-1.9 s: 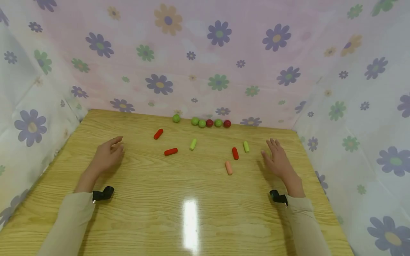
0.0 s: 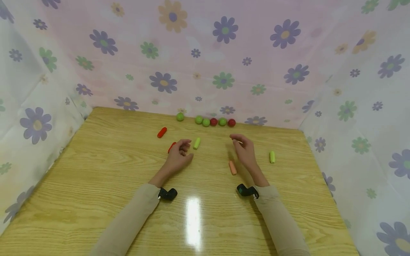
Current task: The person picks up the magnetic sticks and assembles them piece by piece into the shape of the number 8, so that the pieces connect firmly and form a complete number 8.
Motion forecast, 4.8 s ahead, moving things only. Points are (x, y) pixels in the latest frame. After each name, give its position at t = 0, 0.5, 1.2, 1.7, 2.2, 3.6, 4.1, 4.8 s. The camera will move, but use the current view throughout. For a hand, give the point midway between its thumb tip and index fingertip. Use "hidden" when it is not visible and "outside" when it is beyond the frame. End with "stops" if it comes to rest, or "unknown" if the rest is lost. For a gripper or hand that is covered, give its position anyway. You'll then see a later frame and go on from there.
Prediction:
yellow-green magnetic stick: (197, 144) (197, 144) (197, 142) (198, 142) (198, 143) (201, 145) (202, 140) (203, 137)
red magnetic ball: (231, 123) (231, 123) (231, 123) (231, 123) (232, 124) (234, 126) (227, 129) (215, 132)
left hand: (196, 148) (199, 142) (200, 142) (200, 144) (200, 144) (202, 145) (203, 141) (203, 138)
right hand: (237, 138) (240, 126) (237, 119) (235, 121) (238, 122) (239, 124) (232, 126) (220, 130)

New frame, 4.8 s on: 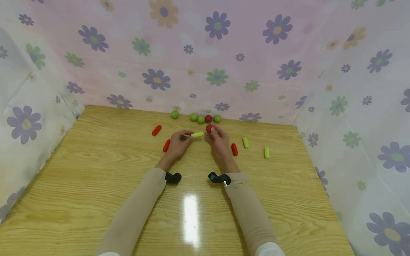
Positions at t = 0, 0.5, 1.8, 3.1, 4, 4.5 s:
left hand: (197, 135) (201, 132) (199, 134) (197, 132) (187, 122) (180, 110)
right hand: (215, 127) (217, 128) (213, 133) stops

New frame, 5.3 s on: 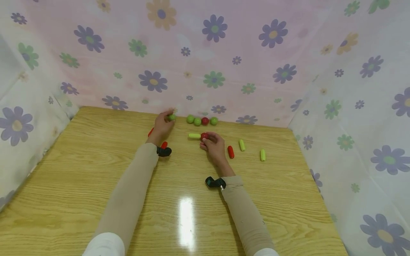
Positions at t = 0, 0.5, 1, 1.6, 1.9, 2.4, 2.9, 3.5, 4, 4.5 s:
green magnetic ball: (172, 117) (171, 120) (171, 122) (172, 124) (184, 130) (184, 133) stops
left hand: (177, 116) (176, 119) (176, 122) (177, 122) (188, 127) (187, 132) stops

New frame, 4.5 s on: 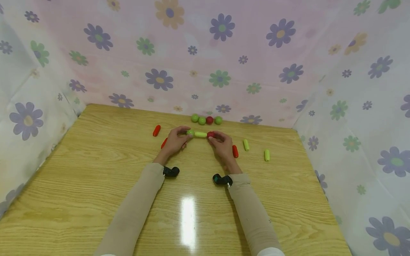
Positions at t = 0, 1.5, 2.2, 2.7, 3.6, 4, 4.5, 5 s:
left hand: (195, 132) (194, 133) (193, 134) (191, 136) (171, 139) (170, 140) (170, 139) (173, 141)

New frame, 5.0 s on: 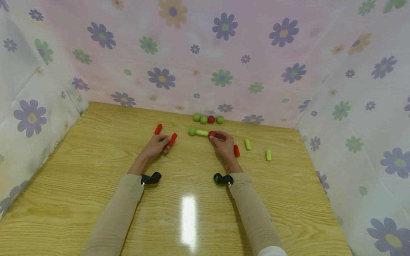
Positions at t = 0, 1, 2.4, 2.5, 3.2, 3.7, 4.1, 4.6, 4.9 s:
red magnetic stick: (172, 140) (186, 144) (190, 140) stops
left hand: (175, 140) (188, 143) (194, 138) stops

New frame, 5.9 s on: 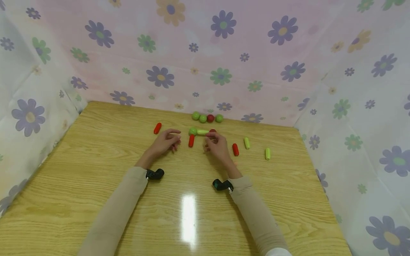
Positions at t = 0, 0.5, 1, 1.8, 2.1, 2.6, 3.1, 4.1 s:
green magnetic ball: (196, 116) (196, 116) (196, 116) (196, 116) (196, 116) (190, 117) (188, 124) (185, 134)
left hand: (184, 134) (185, 127) (188, 119) (197, 113) (201, 116) (196, 117) (193, 123) (190, 133)
right hand: (209, 137) (199, 140) stops

